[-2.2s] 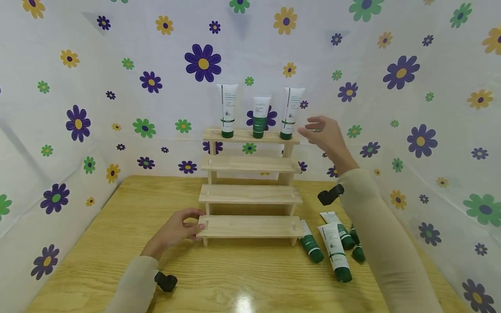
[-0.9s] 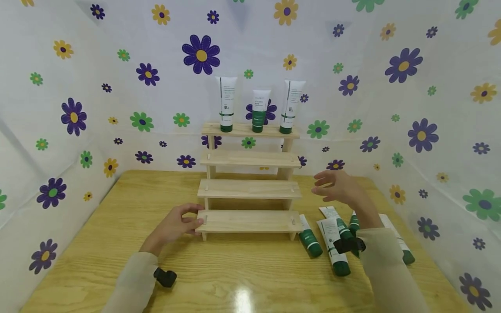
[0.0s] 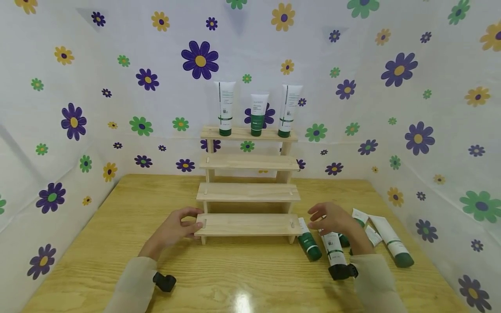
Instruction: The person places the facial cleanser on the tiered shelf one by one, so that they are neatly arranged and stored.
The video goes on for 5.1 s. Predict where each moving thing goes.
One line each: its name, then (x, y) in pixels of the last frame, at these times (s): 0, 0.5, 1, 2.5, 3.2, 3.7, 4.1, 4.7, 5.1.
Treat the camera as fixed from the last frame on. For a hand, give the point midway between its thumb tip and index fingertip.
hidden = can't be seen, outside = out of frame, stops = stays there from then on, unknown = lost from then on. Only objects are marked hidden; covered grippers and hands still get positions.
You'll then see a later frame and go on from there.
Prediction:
short green and white cleanser tube: (308, 241) (308, 241) (308, 241) (309, 237) (315, 223) (318, 215) (318, 199) (298, 168) (286, 155)
right hand: (308, 218) (308, 223) (308, 226) (308, 229) (316, 216) (319, 209) (319, 193) (300, 163) (290, 151)

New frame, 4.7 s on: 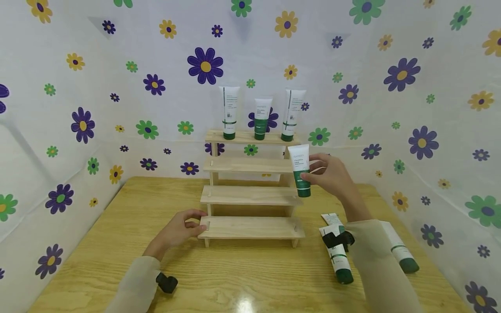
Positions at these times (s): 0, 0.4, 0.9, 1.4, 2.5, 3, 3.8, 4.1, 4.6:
short green and white cleanser tube: (301, 171) (289, 158) (278, 151) (270, 149) (256, 148) (252, 149) (246, 147) stops
right hand: (303, 167) (293, 154) (281, 147) (273, 146) (260, 145) (256, 147) (251, 146) stops

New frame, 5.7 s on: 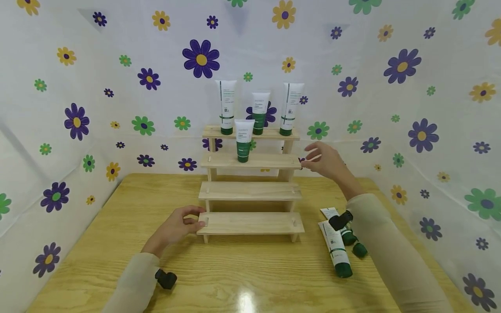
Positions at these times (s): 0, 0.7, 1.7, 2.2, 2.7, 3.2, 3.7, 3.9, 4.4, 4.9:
short green and white cleanser tube: (360, 222) (360, 222) (355, 221) (351, 218) (349, 215) (343, 198) (333, 184) (329, 180) (319, 169) (311, 161)
right hand: (303, 157) (348, 196) (359, 213) (351, 220) (349, 216) (344, 197) (333, 185) (330, 181) (320, 171) (313, 163)

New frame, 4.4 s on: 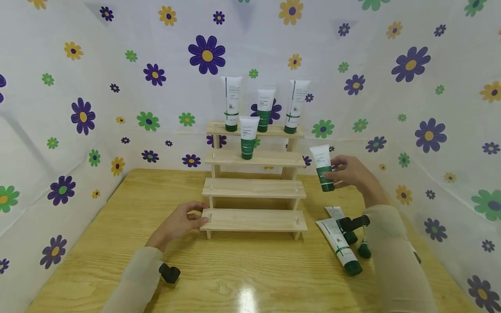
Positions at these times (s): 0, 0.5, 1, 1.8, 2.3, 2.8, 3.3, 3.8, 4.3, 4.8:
short green and white cleanser tube: (323, 168) (316, 160) (307, 151) (291, 140) (280, 140) stops
right hand: (324, 169) (317, 161) (308, 153) (293, 143) (283, 143) (281, 142) (280, 142) (286, 142) (308, 156) (322, 195)

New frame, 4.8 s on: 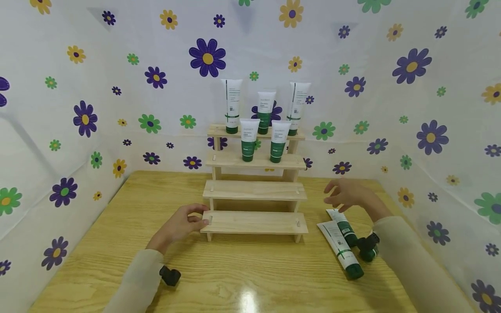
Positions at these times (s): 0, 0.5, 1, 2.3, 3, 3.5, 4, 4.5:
tall white cleanser tube with green cap: (341, 249) (341, 249) (337, 247) (337, 239) (333, 212) (320, 196) (307, 183) (289, 176)
right hand: (323, 197) (333, 219) (330, 228) (328, 222) (325, 196) (316, 180) (304, 167) (290, 161)

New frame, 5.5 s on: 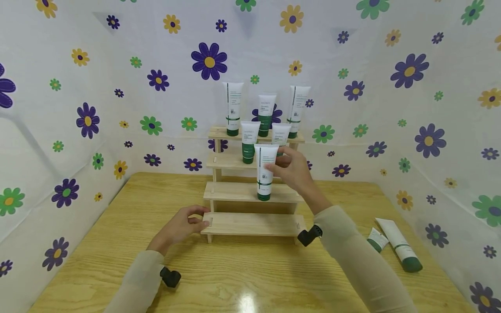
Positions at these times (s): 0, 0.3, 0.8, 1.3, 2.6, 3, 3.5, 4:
tall white cleanser tube with green cap: (265, 172) (259, 170) (250, 170) stops
right hand: (269, 159) (263, 158) (253, 158) (252, 159) (251, 159) (251, 159) (253, 159) (259, 161)

